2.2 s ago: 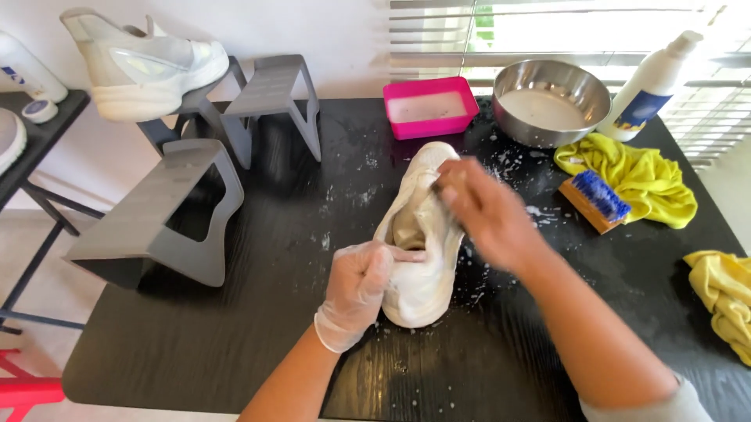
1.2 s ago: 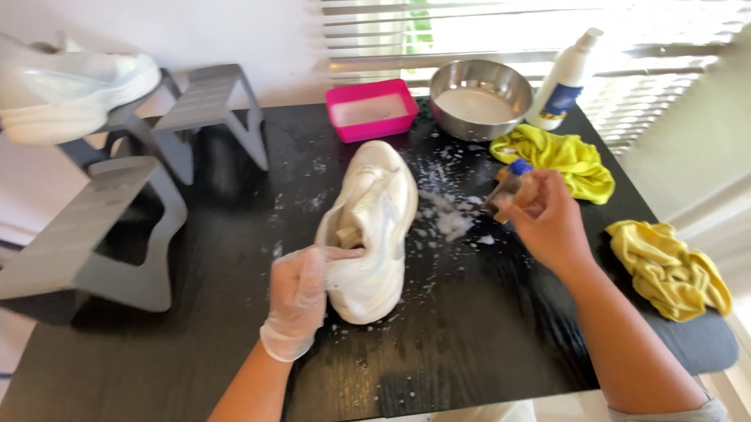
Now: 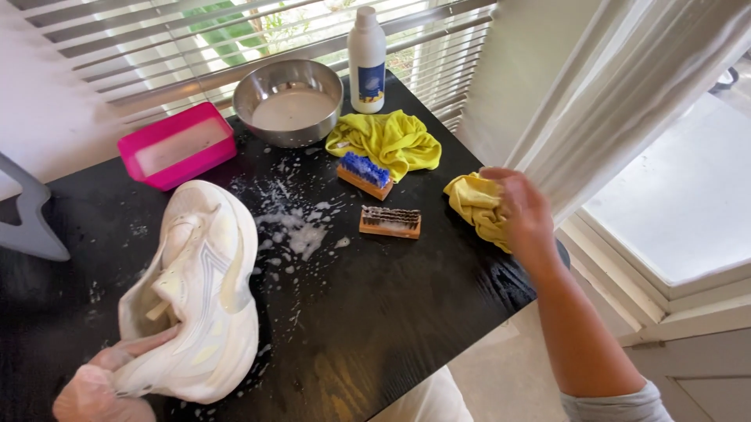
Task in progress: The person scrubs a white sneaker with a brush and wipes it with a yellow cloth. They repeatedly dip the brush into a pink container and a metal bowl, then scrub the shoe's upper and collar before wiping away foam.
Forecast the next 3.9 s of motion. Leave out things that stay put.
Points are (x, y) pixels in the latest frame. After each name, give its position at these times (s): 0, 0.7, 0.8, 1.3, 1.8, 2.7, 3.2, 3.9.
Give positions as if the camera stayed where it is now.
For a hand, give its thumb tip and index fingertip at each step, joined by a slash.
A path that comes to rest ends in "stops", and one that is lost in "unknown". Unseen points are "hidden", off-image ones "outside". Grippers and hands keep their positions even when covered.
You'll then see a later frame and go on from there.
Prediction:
white sneaker with orange insole: (199, 293) (204, 281) (195, 288) (155, 321) (145, 346) (95, 397) (151, 400) (180, 365)
mustard yellow cloth: (479, 207) (475, 198) (447, 194) (206, 237) (146, 306) (295, 393) (161, 364) (234, 297)
left hand: (165, 353)/(183, 332) (123, 343)/(185, 322) (107, 357)/(181, 333) (78, 369)/(151, 357) (53, 393)/(131, 385) outside (20, 400)/outside (69, 377)/(146, 377)
right hand: (508, 178)/(482, 176) (498, 176)/(507, 169) (490, 165)/(485, 153) (226, 189)/(211, 183) (187, 304)/(165, 306) (285, 330)/(271, 308) (175, 328)/(165, 304) (241, 281)/(225, 270)

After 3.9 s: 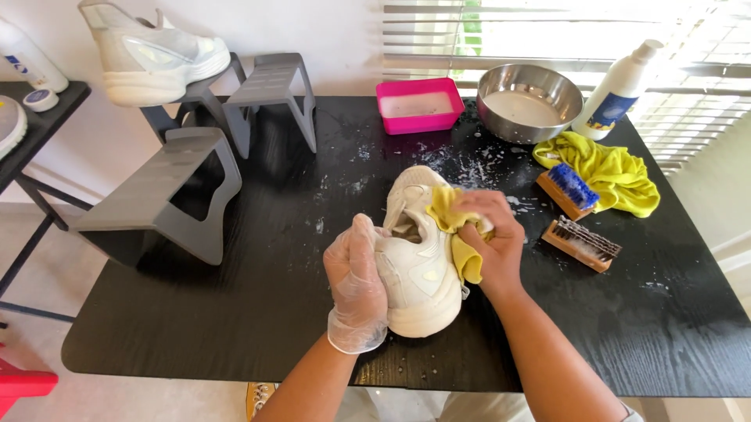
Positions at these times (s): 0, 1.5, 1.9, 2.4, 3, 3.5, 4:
white sneaker with orange insole: (419, 252) (426, 230) (417, 246) (416, 230) (410, 216) (418, 251) (411, 220)
mustard yellow cloth: (458, 229) (408, 290) (478, 314) (412, 302) (428, 278) (443, 211) (344, 358)
left hand: (361, 220)/(390, 248) (366, 203)/(370, 250) (346, 208)/(354, 251) (359, 215)/(361, 261) (392, 202)/(387, 251) (368, 217)/(382, 264) (310, 209)/(318, 249)
right hand: (461, 221)/(456, 206) (410, 310)/(411, 301) (499, 296)/(498, 305) (418, 295)/(424, 298) (433, 274)/(437, 274) (452, 193)/(457, 203) (340, 394)/(355, 379)

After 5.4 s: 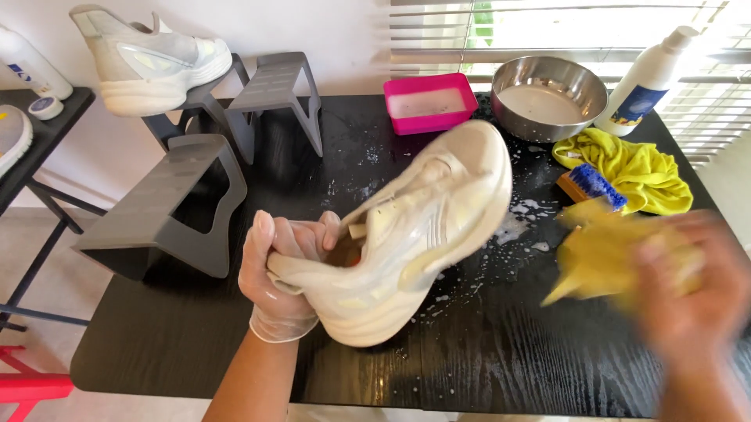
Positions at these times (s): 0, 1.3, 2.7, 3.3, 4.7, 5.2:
white sneaker with orange insole: (399, 234) (476, 199) (513, 182) (510, 182) (450, 220) (437, 225)
mustard yellow cloth: (610, 256) (698, 261) (698, 261) (698, 261) (722, 281) (506, 212)
left hand: (268, 217)/(277, 268) (345, 186)/(385, 162) (459, 231)/(407, 162) (384, 205)/(401, 168) (428, 223)/(420, 181) (422, 221)/(422, 218)
right hand: (652, 249)/(663, 244) (544, 188)/(496, 165) (526, 225)/(518, 192) (553, 201)/(531, 159) outside/(730, 245) (520, 216)/(533, 202)

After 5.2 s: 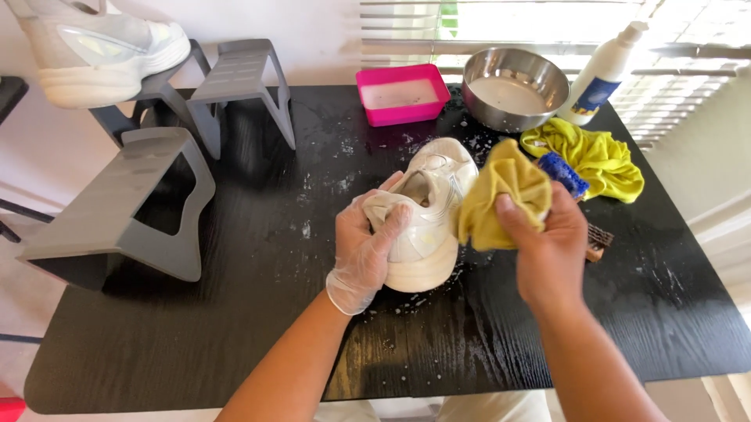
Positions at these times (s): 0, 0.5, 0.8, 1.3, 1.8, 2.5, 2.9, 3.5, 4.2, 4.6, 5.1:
white sneaker with orange insole: (425, 213) (420, 189) (402, 219) (417, 201) (416, 211) (419, 206) (435, 203) (423, 207) (419, 197) (424, 221) (409, 189)
mustard yellow cloth: (502, 197) (390, 244) (442, 202) (406, 208) (457, 197) (682, 244) (684, 253) stops
bright lime-yellow cloth: (590, 159) (590, 159) (590, 159) (590, 159) (590, 159) (590, 159) (588, 137) (587, 139) (396, 281) (507, 185) (412, 250)
left hand: (411, 210)/(409, 207) (381, 193)/(394, 201) (386, 192)/(397, 202) (379, 191)/(387, 210) (381, 196)/(396, 190) (369, 189)/(390, 188) (384, 194)/(395, 199) (371, 192)/(389, 182) (363, 190)/(383, 185) (387, 201)/(404, 211) (360, 200)/(380, 205)
right hand: (503, 202)/(514, 188) (410, 267)/(394, 264) (471, 189)/(485, 175) (428, 242)/(411, 218) (465, 228)/(456, 202) (670, 230)/(691, 211) (575, 163)/(599, 129) (594, 146)/(609, 150) (447, 321)/(393, 304) (526, 163)/(515, 133) (413, 301)/(372, 264)

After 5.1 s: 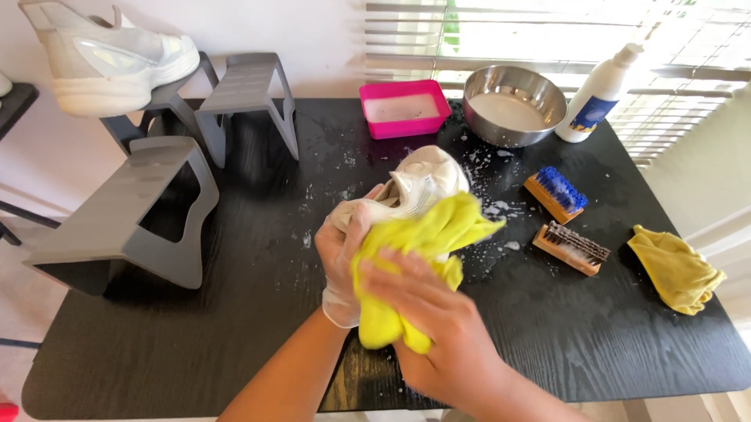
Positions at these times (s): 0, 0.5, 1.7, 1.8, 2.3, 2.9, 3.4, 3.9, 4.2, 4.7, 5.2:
white sneaker with orange insole: (411, 199) (412, 222) (443, 197) (443, 201) (453, 219) (465, 234) (472, 236) (454, 251) (438, 211) (458, 192) (465, 219)
bright lime-yellow cloth: (413, 260) (633, 218) (612, 182) stops
left hand: (362, 210)/(382, 215) (363, 207)/(384, 194) (347, 245)/(387, 245) (346, 240)/(389, 238) (363, 222)/(372, 169) (398, 202)/(372, 161) (410, 221)/(387, 163) (419, 265)/(404, 167) (398, 243)/(397, 167) (381, 189)/(398, 169) (394, 249)/(419, 203)
right hand: (413, 310)/(374, 273) (658, 201)/(678, 202) (487, 196)/(439, 185) (481, 209)/(435, 194) (505, 190)/(450, 186) (469, 187)/(429, 216) (466, 201)/(443, 248) (489, 201)/(419, 225) (472, 224)/(447, 198) (480, 231)/(457, 191) (506, 219)/(469, 221)

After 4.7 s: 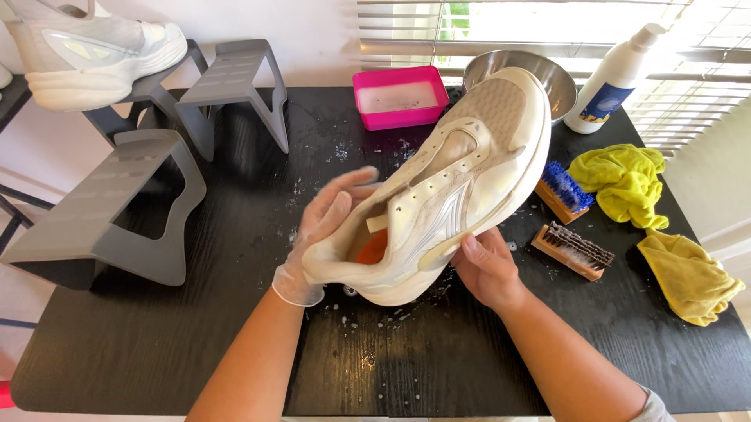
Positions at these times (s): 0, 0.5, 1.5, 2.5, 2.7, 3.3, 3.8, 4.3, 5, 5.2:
white sneaker with orange insole: (440, 193) (449, 221) (371, 192) (361, 205) (359, 204) (367, 194) (364, 185) (361, 206) (330, 205) (331, 206)
wooden brush with dark bristles: (571, 251) (571, 251) (571, 251) (571, 251) (571, 251) (571, 251) (571, 251) (591, 249) (479, 182) (487, 184)
left hand: (352, 191)/(376, 168) (361, 257)/(397, 205) (290, 197)/(251, 154) (304, 249)/(282, 199) (310, 244)/(281, 183) (394, 207)/(366, 194) (364, 195)/(334, 206) (354, 211)/(315, 220) (389, 207)/(367, 209) (403, 218)/(385, 201)
right hand: (464, 235)/(444, 191) (493, 223)/(453, 224) (519, 185)/(444, 181) (432, 228)/(451, 183) (430, 230)/(452, 181) (431, 226)/(456, 176) (577, 281)/(623, 260) (596, 259)/(611, 249) (488, 172)/(494, 164) (494, 175)/(500, 164)

